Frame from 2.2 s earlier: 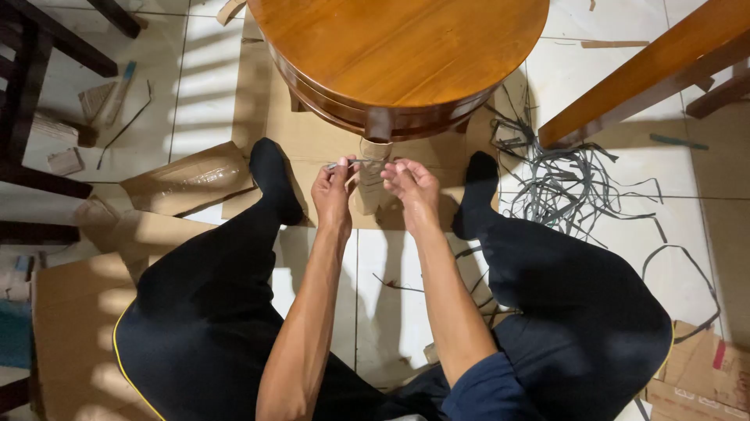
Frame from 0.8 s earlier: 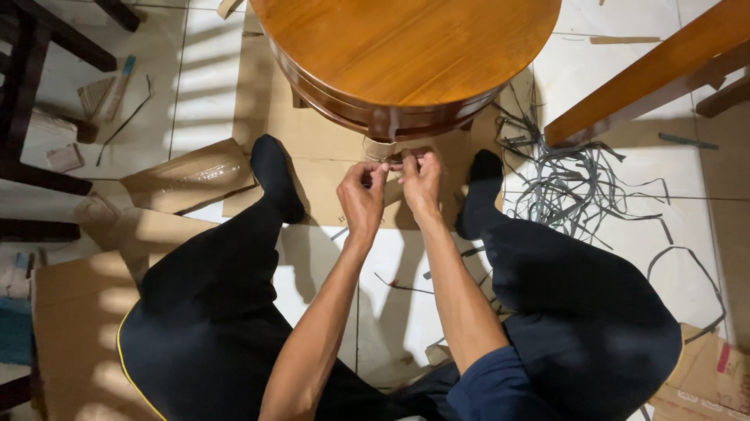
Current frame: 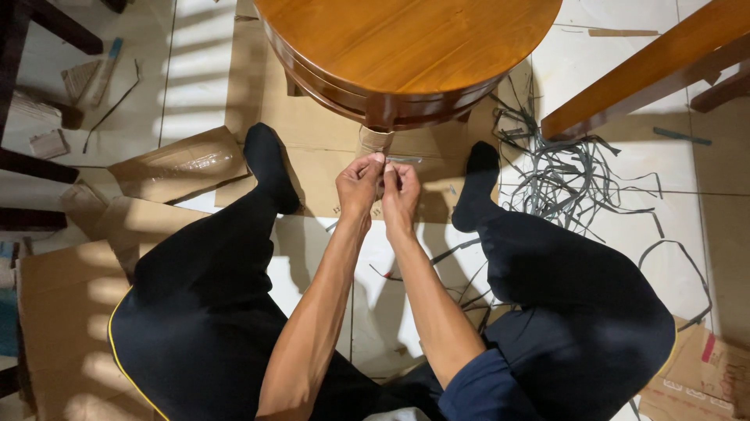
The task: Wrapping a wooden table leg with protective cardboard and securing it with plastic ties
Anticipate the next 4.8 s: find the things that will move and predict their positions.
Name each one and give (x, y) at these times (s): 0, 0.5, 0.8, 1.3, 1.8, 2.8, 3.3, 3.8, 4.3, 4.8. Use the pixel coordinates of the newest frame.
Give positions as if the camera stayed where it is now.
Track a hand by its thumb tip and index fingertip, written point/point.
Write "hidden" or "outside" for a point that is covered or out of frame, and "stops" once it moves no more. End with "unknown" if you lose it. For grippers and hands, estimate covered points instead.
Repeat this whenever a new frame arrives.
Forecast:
gray plastic tie strip: (390, 159) (384, 160) (384, 159) (379, 153) (374, 154) (375, 155) (377, 152) (377, 151) (375, 152) (381, 158)
left hand: (379, 158)/(377, 157) (380, 159)/(376, 156) (381, 155)/(379, 152) (381, 160)/(379, 156) (379, 160)/(379, 160) (368, 162)/(362, 153) (376, 160)/(373, 155) (376, 159)/(371, 156) (371, 156)/(371, 153) (383, 170)/(379, 163)

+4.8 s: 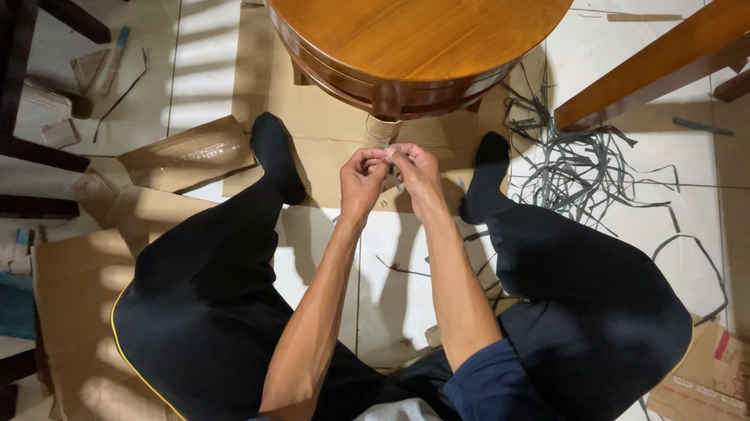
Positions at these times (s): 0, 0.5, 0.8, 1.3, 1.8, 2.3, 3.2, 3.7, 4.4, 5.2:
gray plastic tie strip: (388, 151) (395, 155) (391, 150) (390, 140) (402, 144) (398, 142) (395, 139) stops
left hand: (389, 162)/(386, 155) (386, 161)/(391, 157) (375, 160)/(380, 158) (380, 144)/(376, 149) (390, 144)/(390, 149) (396, 150)/(392, 144) (396, 151)/(391, 146) (394, 150)/(391, 146) (387, 147)/(388, 144) (386, 152)/(388, 143)
right hand: (388, 152)/(388, 150) (413, 146)/(412, 145) (418, 140)/(420, 142) (420, 143)/(415, 145) (420, 137)/(418, 138) (402, 158)/(397, 159) (398, 145)/(397, 141) (397, 144)/(394, 139) (392, 157)/(390, 147) (386, 151)/(390, 144)

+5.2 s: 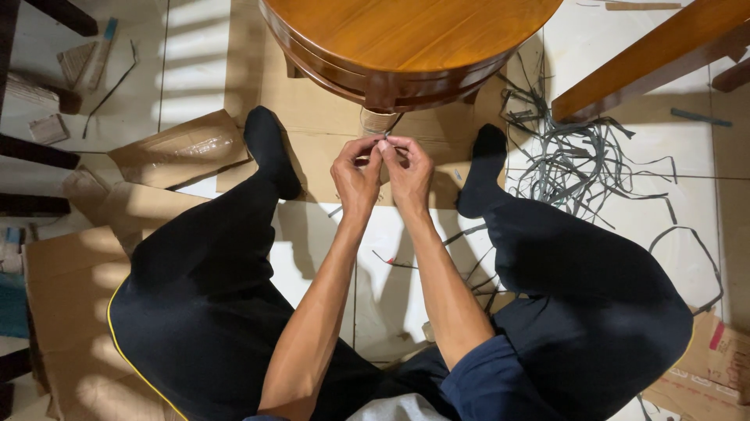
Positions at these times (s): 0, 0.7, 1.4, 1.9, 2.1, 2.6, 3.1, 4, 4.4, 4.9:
left hand: (380, 147)/(382, 138) (380, 149)/(386, 137) (383, 144)/(380, 139) (382, 140)/(376, 137) (375, 128)/(362, 127) (363, 130)/(361, 132) (393, 134)/(389, 136) (381, 142)/(376, 137) stops
right hand: (380, 145)/(385, 139) (390, 142)/(386, 137) (389, 145)/(387, 141) (400, 135)/(393, 133) (401, 134)/(390, 134) (424, 133)/(402, 137) (387, 140)/(388, 134) (395, 137)/(393, 133) (387, 139)/(390, 140) (385, 142)/(386, 142)

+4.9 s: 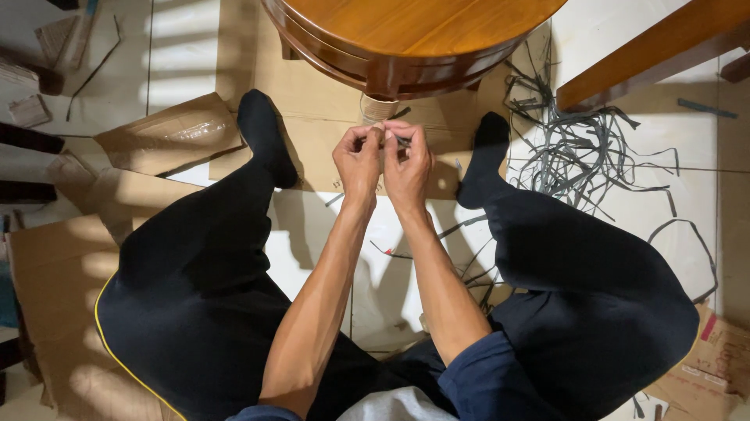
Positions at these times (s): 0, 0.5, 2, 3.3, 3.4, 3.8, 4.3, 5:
right hand: (388, 134)/(389, 134) (402, 130)/(399, 126) (412, 107)/(402, 116) (392, 135)/(387, 134) (391, 136)/(387, 134) (390, 136)/(387, 133) (393, 132)/(394, 128) (391, 127)/(391, 122)

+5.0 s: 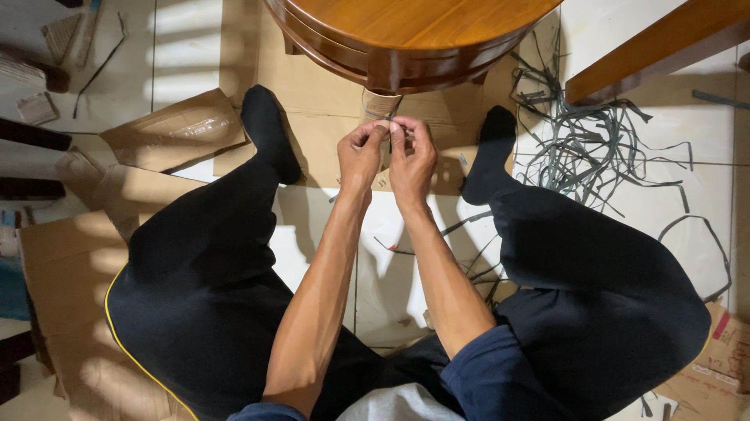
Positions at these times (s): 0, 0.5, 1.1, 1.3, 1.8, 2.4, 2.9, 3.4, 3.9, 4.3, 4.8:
left hand: (385, 127)/(387, 125) (386, 129)/(386, 128) (383, 129)/(382, 128) (379, 131)/(384, 128) (385, 129)/(384, 122) (376, 125)/(377, 125) (373, 121)/(372, 120) (380, 128)/(373, 125) (373, 123)/(371, 123) (382, 135)/(372, 129) (378, 143)/(361, 127)
right hand: (392, 126)/(392, 121) (391, 127)/(390, 122) (384, 143)/(385, 124) (387, 137)/(385, 124) (396, 127)/(390, 125) (403, 127)/(396, 126) (421, 119)/(416, 117) (420, 118)/(410, 119) (426, 120)/(417, 124) (432, 127)/(421, 129) (410, 143)/(406, 141)

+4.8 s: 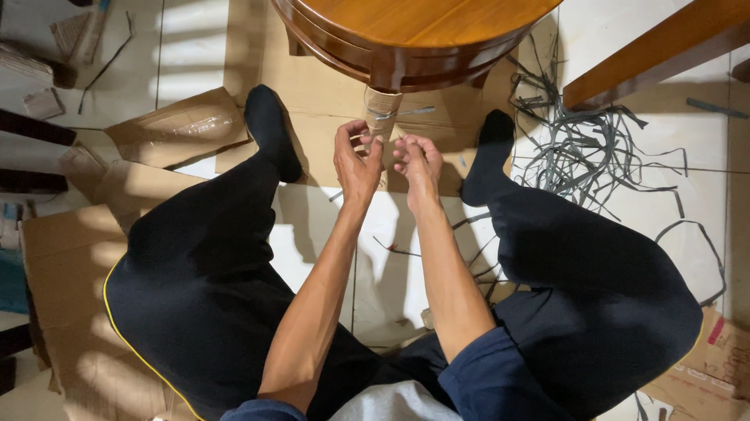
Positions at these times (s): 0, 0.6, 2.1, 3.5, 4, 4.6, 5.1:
left hand: (380, 138)/(363, 122) (395, 131)/(367, 98) (338, 144)/(328, 112) outside outside (289, 95)/(278, 85) (294, 115)/(285, 110)
right hand: (411, 139)/(407, 137) (386, 160)/(395, 133) (414, 169)/(408, 144) (409, 40)/outside (425, 55)/outside (407, 51)/outside (412, 46)/outside

